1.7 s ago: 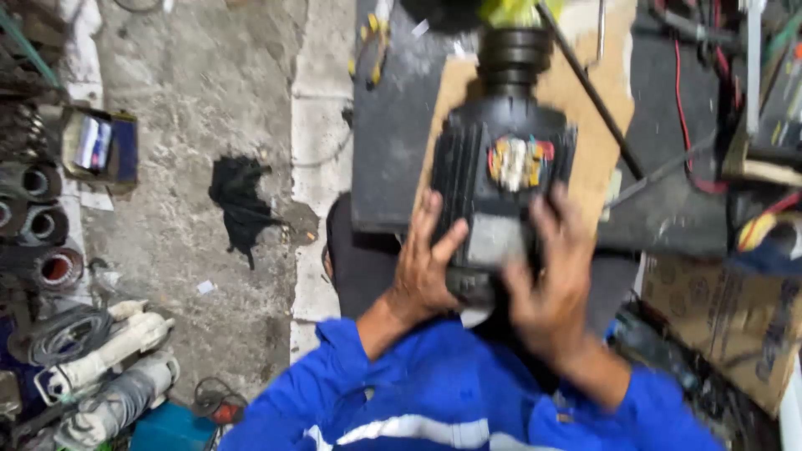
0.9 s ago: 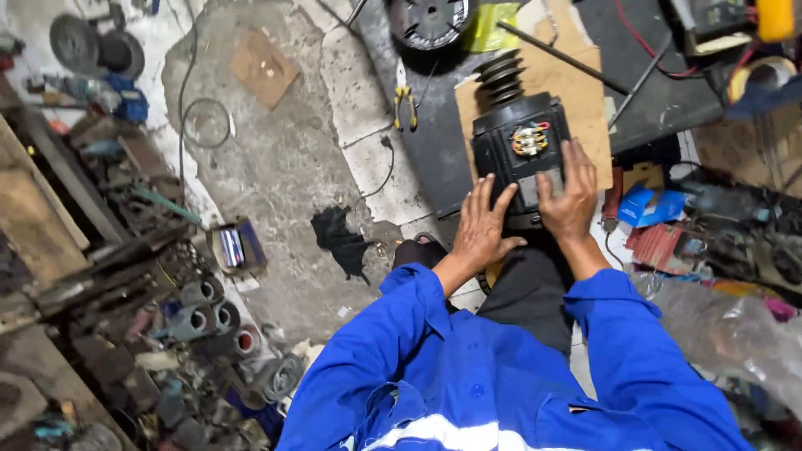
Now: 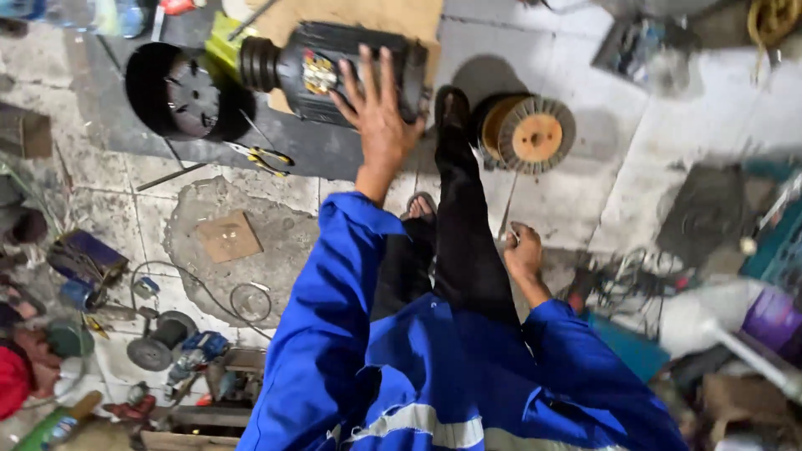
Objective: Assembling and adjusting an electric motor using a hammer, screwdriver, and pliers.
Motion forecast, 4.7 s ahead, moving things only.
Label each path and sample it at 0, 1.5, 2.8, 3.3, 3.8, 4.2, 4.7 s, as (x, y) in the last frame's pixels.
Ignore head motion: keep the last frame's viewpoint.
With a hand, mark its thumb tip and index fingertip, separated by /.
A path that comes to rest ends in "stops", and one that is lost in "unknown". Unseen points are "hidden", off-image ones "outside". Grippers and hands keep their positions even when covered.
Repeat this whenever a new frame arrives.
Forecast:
black electric motor: (348, 75) (376, 124) (366, 129) (366, 128) (366, 126) (370, 129) (374, 132)
metal hammer: hidden hidden (515, 200) (451, 137) (469, 116) (427, 133) (465, 128)
left hand: (428, 113)/(383, 51) (418, 118)/(388, 104) (421, 118)/(394, 99) unknown
right hand: (511, 233)/(512, 222) (493, 154)/(497, 143) (478, 222)/(479, 221) (452, 154)/(459, 132) (443, 143)/(445, 132) (436, 152)/(443, 128) (460, 129)/(468, 99)

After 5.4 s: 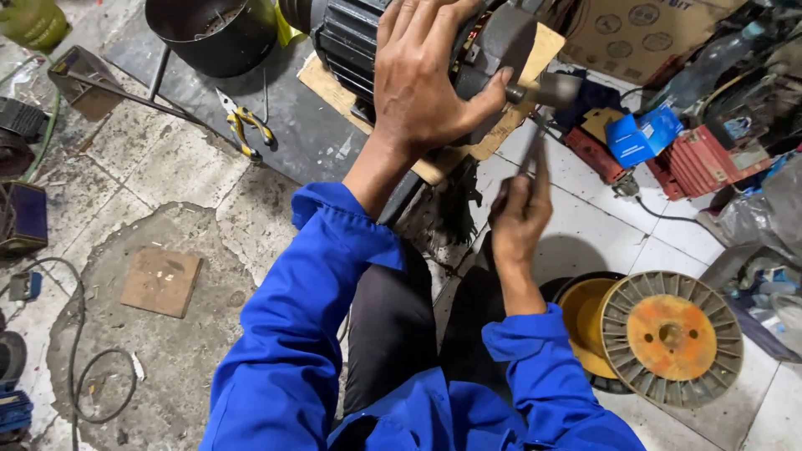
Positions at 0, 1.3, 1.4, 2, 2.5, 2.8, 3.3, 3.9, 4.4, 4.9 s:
black electric motor: (403, 53) (410, 51) (404, 58) (402, 46) (411, 35) (412, 24) (408, 27) (403, 33) (406, 31) (403, 38)
metal hammer: (533, 150) (478, 191) (482, 189) (522, 138) (545, 110) (624, 134) (564, 134) (481, 187) (547, 109) (492, 183)
right hand: (522, 180)/(548, 146) (469, 216)/(494, 186) (473, 215)/(495, 184) (515, 165)/(539, 125) (539, 139)/(559, 99) (566, 152)/(549, 163) (552, 140)/(582, 108) (480, 210)/(499, 182) (544, 139)/(566, 97) (486, 207)/(511, 176)

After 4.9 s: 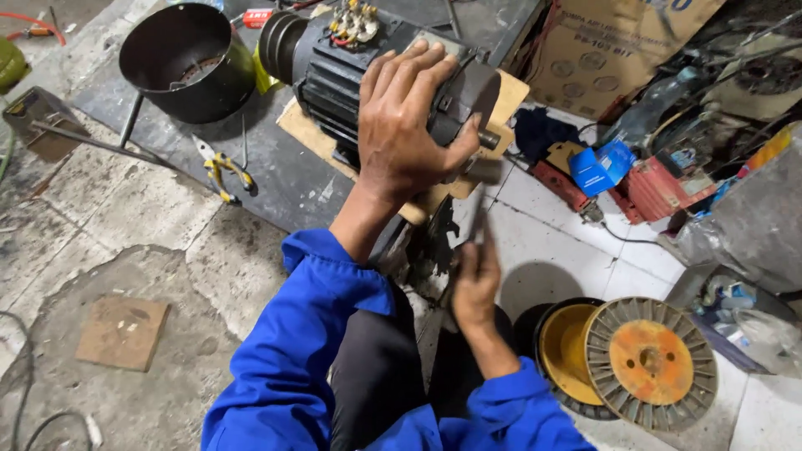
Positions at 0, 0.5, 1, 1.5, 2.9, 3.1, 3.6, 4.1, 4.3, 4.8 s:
metal hammer: (476, 219) (521, 152) (521, 207) (494, 221) (473, 227) (468, 232) (470, 230) (460, 225) (464, 223) (482, 203)
left hand: (475, 112)/(454, 56) (483, 108)/(458, 57) (473, 84)/(454, 60) (463, 72)/(455, 68) (477, 61)/(452, 64) (477, 63)/(449, 65) (461, 56)/(467, 50) (470, 62)/(471, 51) (470, 62)/(472, 50) (489, 93)/(472, 63)
right hand: (473, 243)/(494, 211) (518, 177)/(541, 141) (500, 230)/(533, 200) (478, 249)/(505, 219) (454, 253)/(478, 219) (451, 256)/(472, 221) (458, 255)/(484, 221) (450, 249)/(474, 215) (457, 250)/(480, 215) (475, 224)/(497, 193)

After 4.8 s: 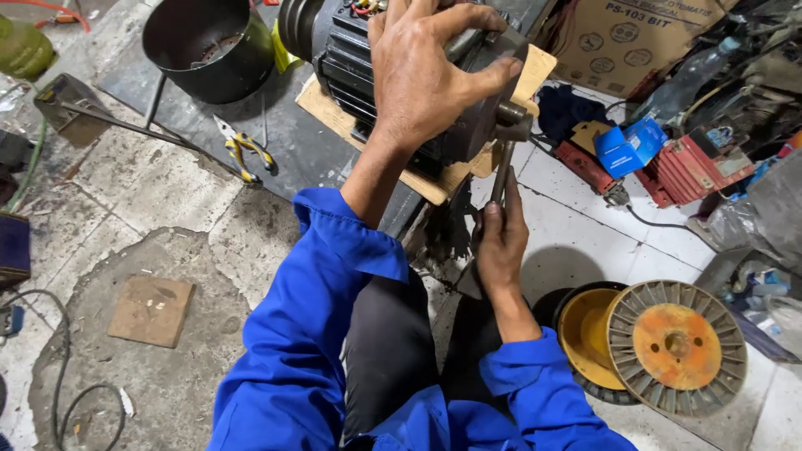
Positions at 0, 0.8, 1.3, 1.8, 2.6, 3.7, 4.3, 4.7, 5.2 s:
metal hammer: (500, 182) (583, 210) (514, 199) (542, 192) (603, 126) (566, 128) (559, 85) (523, 46) (500, 21)
left hand: (512, 62)/(495, 30) (508, 63)/(490, 30) (513, 61)/(493, 28) (456, 11)/(468, 15) (475, 27)/(496, 7) (482, 39)/outside (471, 1)/outside outside outside
right hand: (492, 204)/(515, 171) (543, 226)/(586, 209) (487, 228)/(514, 198) (527, 214)/(558, 181) (595, 155)/(630, 107) (563, 121)/(582, 88) outside outside outside

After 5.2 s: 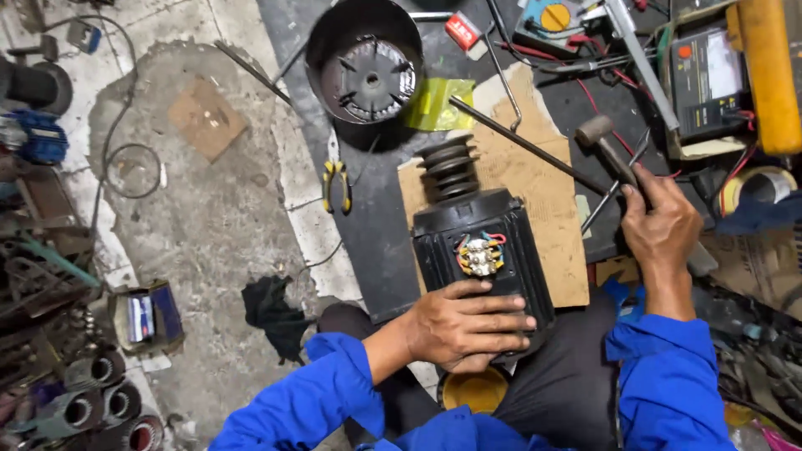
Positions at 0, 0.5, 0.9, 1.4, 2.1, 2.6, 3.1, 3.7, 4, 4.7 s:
metal hammer: (630, 179) (643, 164) (617, 165) (611, 164) (622, 145) stops
round black fan cover: (365, 63) (365, 63) (365, 63) (365, 63) (365, 63) (365, 63) (369, 79) (369, 74) (376, 79) (365, 73)
yellow plastic bag: (440, 104) (440, 104) (440, 104) (440, 104) (440, 104) (440, 104) (440, 104) (441, 82) (487, 45) (580, 30)
left hand: (498, 364)/(531, 342) (514, 377)/(533, 344) (516, 376)/(534, 344) (517, 383)/(535, 354) (517, 385)/(535, 357) (447, 324)/(444, 286) (381, 139)/(361, 125) (361, 125)/(358, 125) (367, 132)/(361, 138) (371, 126)/(360, 122)
right hand: (628, 192)/(637, 170) (640, 182)/(652, 161) (617, 182)/(625, 162) (621, 193)/(627, 172) (576, 210)/(575, 188) (573, 190)/(569, 174) (520, 139)/(530, 124) (447, 84)/(454, 79) (497, 50)/(487, 34) (575, 44)/(578, 29)

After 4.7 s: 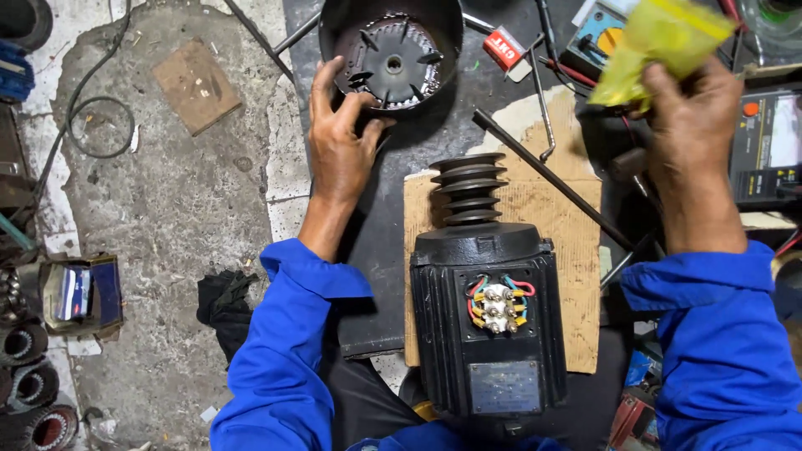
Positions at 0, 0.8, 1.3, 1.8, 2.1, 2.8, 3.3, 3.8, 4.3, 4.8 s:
black electric motor: (486, 316) (486, 316) (486, 309) (486, 301) (482, 303) (460, 304) (378, 312) (374, 300) (383, 306) (400, 304)
metal hammer: (645, 190) (650, 226) (677, 219) (693, 209) (704, 228) stops
round black fan cover: (391, 48) (398, 116) stops
bunch of small screws: hidden hidden hidden hidden hidden hidden (545, 280) (555, 269) (564, 261) (571, 253)
left hand: (385, 114)/(373, 105) (463, 313)/(461, 289) (574, 437)/(557, 380) (564, 413)/(558, 384) (529, 384)/(495, 347) (504, 400)/(426, 294) (346, 372)/(323, 293) (341, 359)/(320, 298) (369, 363)/(307, 286) (397, 371)/(310, 286)
right hand: (652, 62)/(659, 45) (669, 262)/(705, 236) (720, 249)/(769, 211) (732, 244)/(751, 222) (602, 314)/(588, 275) (545, 344)/(551, 287) (389, 404)/(422, 336) (480, 246)/(468, 199) (520, 234)/(525, 242) (562, 247)/(558, 238)

